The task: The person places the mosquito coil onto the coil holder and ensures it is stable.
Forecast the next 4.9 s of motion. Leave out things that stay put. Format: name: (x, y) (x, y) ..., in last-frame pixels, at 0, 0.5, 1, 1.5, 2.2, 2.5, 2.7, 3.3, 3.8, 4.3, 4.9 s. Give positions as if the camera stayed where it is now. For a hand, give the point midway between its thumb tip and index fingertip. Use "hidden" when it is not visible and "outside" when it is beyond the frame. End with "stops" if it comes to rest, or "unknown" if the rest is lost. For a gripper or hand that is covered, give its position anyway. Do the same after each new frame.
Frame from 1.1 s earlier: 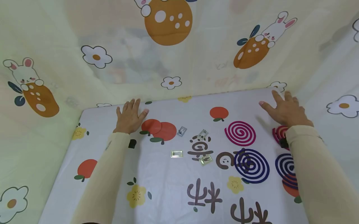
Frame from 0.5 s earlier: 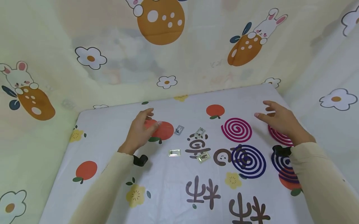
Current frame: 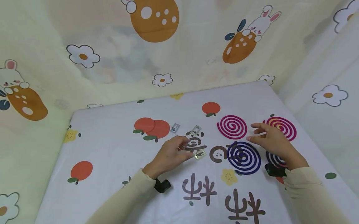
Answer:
purple mosquito coil: (243, 157) (243, 157) (243, 157) (241, 159) (237, 158) (234, 158) (230, 158) (225, 157) (218, 159) (215, 160) (213, 161)
small metal coil holder: (200, 154) (200, 154) (201, 155) (204, 158) (206, 160) (207, 161) (207, 161) (207, 161) hidden hidden hidden
left hand: (197, 147) (203, 156) (203, 156) (206, 158) (207, 160) (206, 165) (207, 167) (209, 169) (211, 171) (212, 170) unknown
right hand: (252, 131) (252, 144) (252, 149) (250, 149) (243, 148) (240, 147) (237, 145) (232, 145) (225, 146) (222, 147) (220, 148)

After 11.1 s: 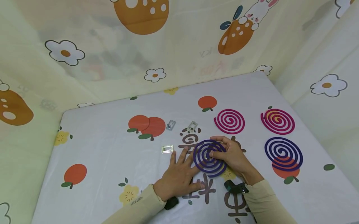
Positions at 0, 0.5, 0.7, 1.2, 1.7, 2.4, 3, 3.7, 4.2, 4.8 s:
right hand: (214, 145) (215, 145) (215, 145) (215, 145) (215, 145) (215, 145) (214, 145) (216, 145) (221, 148) (227, 156)

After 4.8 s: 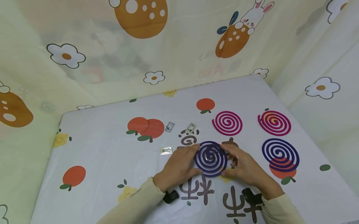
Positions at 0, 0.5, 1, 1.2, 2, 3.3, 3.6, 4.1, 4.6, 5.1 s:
purple mosquito coil: (211, 159) (218, 157) (226, 155) (228, 154) stops
small metal coil holder: (210, 158) (217, 157) (225, 154) (227, 153) (231, 153) hidden hidden hidden hidden hidden
left hand: (207, 156) (214, 155) (222, 152) (224, 152) (228, 151) (228, 150) (227, 151) (205, 145) (171, 148) (173, 151)
right hand: (225, 157) (232, 156) (240, 154) (241, 153) (244, 150) (244, 151) (245, 147) (265, 141) (286, 141) (289, 146)

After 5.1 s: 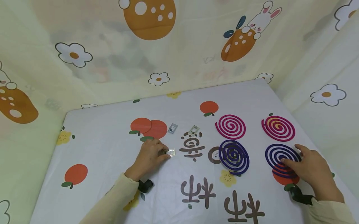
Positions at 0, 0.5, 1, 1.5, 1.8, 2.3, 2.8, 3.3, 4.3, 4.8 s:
purple mosquito coil: (283, 161) (282, 162) (280, 163) (275, 164) (270, 163) (234, 165) (198, 167) (187, 167) (186, 164) (187, 162)
small metal coil holder: (171, 153) (173, 157) (177, 164) (182, 167) (184, 167) (187, 167) hidden hidden hidden hidden
left hand: (175, 153) (177, 156) (182, 162) (186, 164) (188, 165) (191, 166) (190, 165) (186, 167) (187, 175) unknown
right hand: (293, 151) (294, 153) (292, 155) (281, 152) (279, 150) (242, 151) (205, 153) (195, 154) (196, 151) (196, 151)

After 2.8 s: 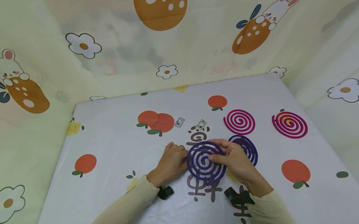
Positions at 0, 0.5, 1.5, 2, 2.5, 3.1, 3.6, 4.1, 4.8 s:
purple mosquito coil: (206, 162) (195, 162) (194, 158) stops
left hand: (197, 159) (192, 162) (194, 169) unknown
right hand: (213, 148) (202, 149) stops

